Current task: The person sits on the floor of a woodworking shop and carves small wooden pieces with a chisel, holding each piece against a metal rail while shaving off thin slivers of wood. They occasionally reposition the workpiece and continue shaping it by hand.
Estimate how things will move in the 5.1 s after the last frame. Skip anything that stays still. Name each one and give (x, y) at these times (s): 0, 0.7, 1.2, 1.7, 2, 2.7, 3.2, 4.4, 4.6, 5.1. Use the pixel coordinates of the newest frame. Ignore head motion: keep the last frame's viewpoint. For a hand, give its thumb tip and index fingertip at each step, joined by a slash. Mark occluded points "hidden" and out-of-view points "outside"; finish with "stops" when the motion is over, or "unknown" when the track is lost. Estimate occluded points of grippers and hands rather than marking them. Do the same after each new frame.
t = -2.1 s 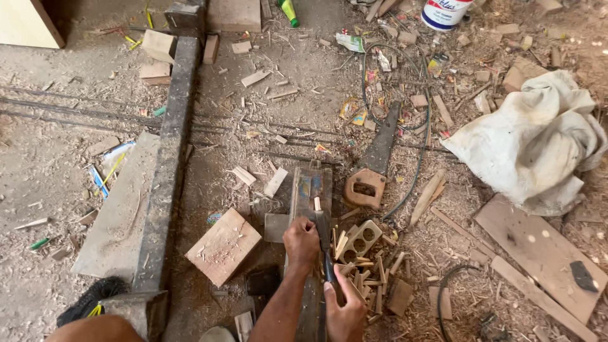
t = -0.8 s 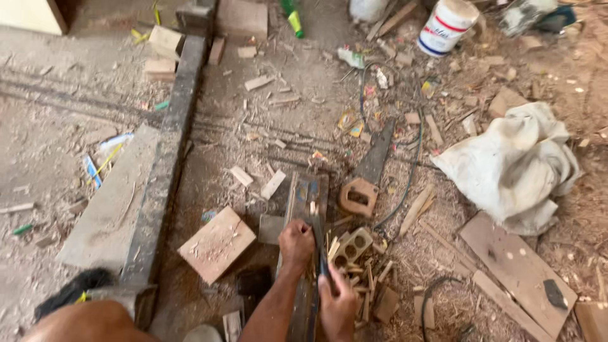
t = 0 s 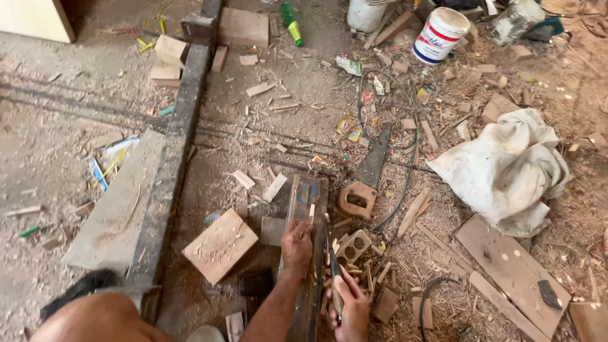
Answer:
wood chisel: (334, 269) (324, 260) (318, 275) (321, 263) (321, 252) (322, 251) (335, 266) (321, 276) (321, 277) (321, 263)
right hand: (337, 280)/(338, 266) (323, 271)/(332, 255) (318, 294)/(329, 279) (321, 285)/(328, 270) (320, 275)/(328, 263) (320, 266)/(330, 253) (337, 275)/(341, 261) (320, 292)/(331, 277) (319, 284)/(330, 270) (321, 281)/(330, 267)

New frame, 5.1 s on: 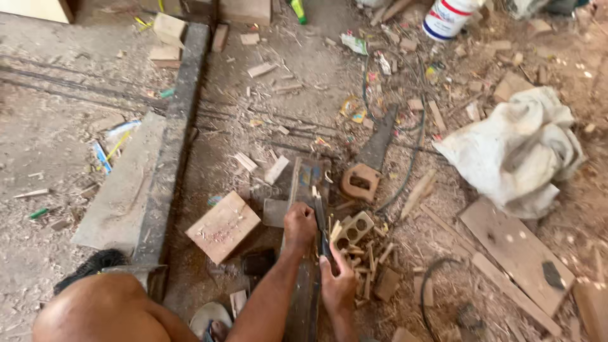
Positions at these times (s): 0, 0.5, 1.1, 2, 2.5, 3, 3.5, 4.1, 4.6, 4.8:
wood chisel: (325, 245) (322, 251) (315, 239) (319, 228) (322, 236) (321, 256) (320, 252) (320, 248) (319, 236) (319, 228)
right hand: (325, 262)/(334, 249) (321, 269)/(330, 255) (315, 257)/(324, 246) (320, 244)/(328, 233) (321, 248)/(331, 233) (321, 272)/(330, 262) (321, 266)/(330, 251) (321, 258)/(329, 245) (320, 250)/(328, 237) (320, 250)/(329, 238)

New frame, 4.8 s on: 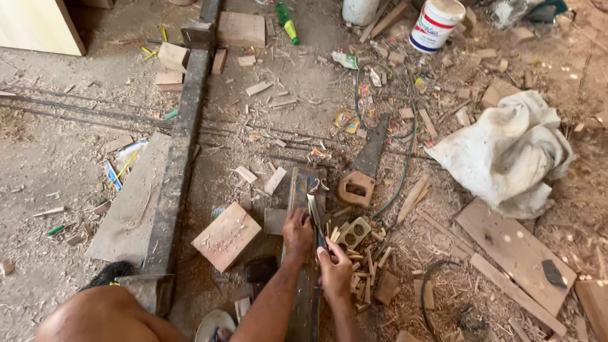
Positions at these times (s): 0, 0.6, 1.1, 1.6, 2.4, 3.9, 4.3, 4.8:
wood chisel: (320, 237) (324, 247) (323, 251) (324, 267) (326, 253) (326, 247) (349, 243) (346, 241)
small wooden peg: (310, 201) (311, 206) (312, 204) (314, 208) (314, 203) (314, 203) (292, 205) (213, 222)
left hand: (309, 214)/(307, 210) (311, 215)/(310, 213) (312, 213)/(308, 214) (311, 216)/(310, 218) (311, 214)/(310, 216) (314, 215)/(311, 211) (290, 215)/(288, 210) (234, 226)/(222, 223)
right hand: (322, 258)/(330, 246) (320, 256)/(331, 242) (321, 263)/(332, 248) (322, 283)/(333, 271) (325, 269)/(335, 258) (326, 257)/(336, 247) (363, 259)/(343, 246) (361, 251)/(340, 243)

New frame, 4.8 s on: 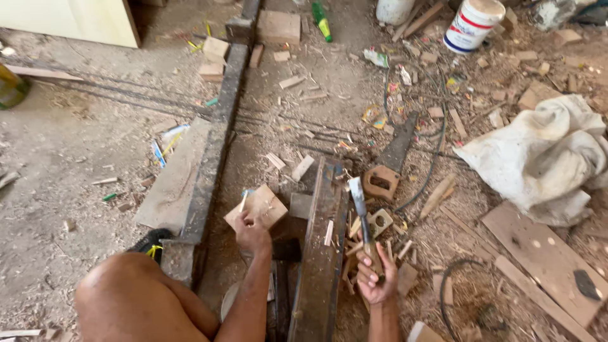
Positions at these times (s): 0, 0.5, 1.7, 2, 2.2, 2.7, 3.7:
wood chisel: (367, 233) (396, 236) (354, 239) (341, 254) (342, 254) (341, 250) (344, 244)
small wooden peg: (329, 233) hidden (334, 196) stops
left hand: (260, 210)/(249, 207) (334, 234)/(327, 228) (335, 206)/(332, 207) (328, 203)/(329, 204) (330, 204)/(329, 205) (329, 202)/(329, 203) (326, 199)/(329, 198)
right hand: (381, 244)/(361, 234) (406, 250)/(387, 237) (351, 254)/(361, 240) (340, 268)/(351, 255) (339, 268)/(351, 254) (339, 265)/(351, 253) (344, 242)/(355, 229)

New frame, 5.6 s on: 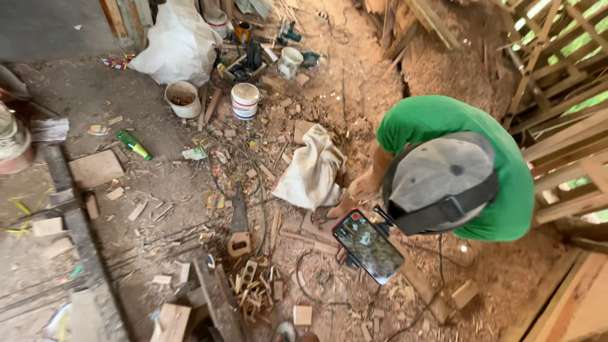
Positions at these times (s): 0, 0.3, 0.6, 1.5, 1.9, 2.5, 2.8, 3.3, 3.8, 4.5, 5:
wood chisel: hidden hidden hidden (277, 327) (277, 292) (245, 297) (249, 299) (246, 294) (246, 295) (244, 297) (240, 285)
small wooden peg: hidden hidden hidden (211, 335) (222, 277) (218, 267) (222, 265) (221, 261) (223, 262) (222, 264) (218, 260)
left hand: (230, 327)/(227, 330) (240, 336)/(236, 339) outside (212, 326)/(206, 329) (224, 278)/(220, 277) (222, 276)/(219, 281) stops
right hand: (207, 332)/(212, 332) outside outside (280, 336)/(282, 340) (284, 305)/(284, 295) (250, 309)/(251, 291) (254, 311)/(254, 293) (250, 308)/(252, 291) (246, 298)/(247, 281) stops

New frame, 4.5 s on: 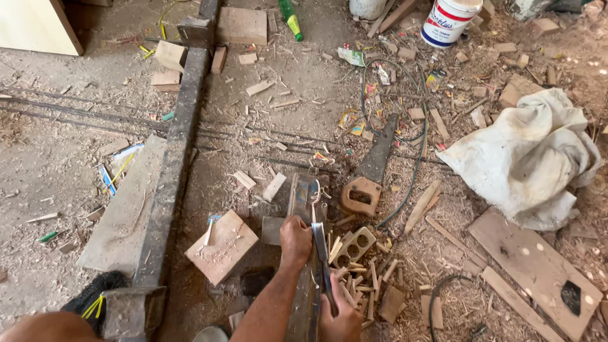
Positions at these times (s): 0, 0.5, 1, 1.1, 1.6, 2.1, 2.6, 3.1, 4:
wood chisel: (326, 276) (324, 256) (325, 259) (326, 246) (326, 251) (322, 256) (324, 275) (326, 259) (335, 264)
left hand: (311, 227)/(302, 231) (311, 227)/(302, 229) (313, 223)/(302, 225) (313, 223)/(302, 221) (312, 224)/(308, 225) (307, 225)/(304, 226) (306, 225)/(306, 226) (311, 224)/(308, 224) (314, 225)/(312, 223)
right hand: (323, 277)/(335, 259) (324, 278)/(334, 258) (322, 266)/(333, 248) (325, 264)/(336, 246) (325, 269)/(335, 251) (319, 279)/(329, 259) (321, 285)/(333, 268) (324, 280)/(335, 261) (336, 281)/(345, 262)

